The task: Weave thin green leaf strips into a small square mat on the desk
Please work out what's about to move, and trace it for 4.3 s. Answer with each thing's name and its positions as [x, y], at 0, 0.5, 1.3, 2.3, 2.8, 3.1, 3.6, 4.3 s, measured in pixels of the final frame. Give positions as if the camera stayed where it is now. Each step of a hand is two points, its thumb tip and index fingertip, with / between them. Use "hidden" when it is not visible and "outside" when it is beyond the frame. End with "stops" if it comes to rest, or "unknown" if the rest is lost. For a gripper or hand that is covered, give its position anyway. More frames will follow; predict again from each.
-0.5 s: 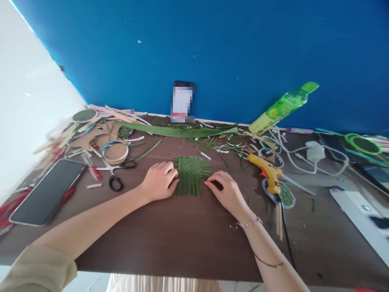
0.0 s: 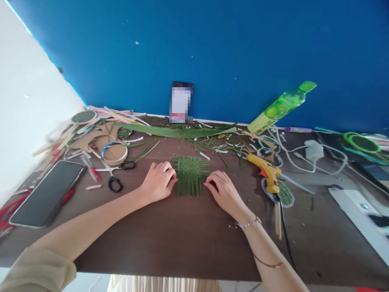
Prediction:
left hand: [175, 177]/[172, 179] [172, 174]/[169, 175] [176, 176]/[174, 179] [173, 182]/[171, 186] [173, 178]/[171, 182] [173, 176]/[171, 180] [173, 184]/[178, 178] [171, 174]/[169, 168]
right hand: [206, 181]/[207, 185] [205, 178]/[210, 181] [206, 181]/[204, 183] [210, 186]/[202, 186] [210, 183]/[202, 183] [211, 183]/[202, 182] [213, 182]/[202, 180] [216, 182]/[204, 182]

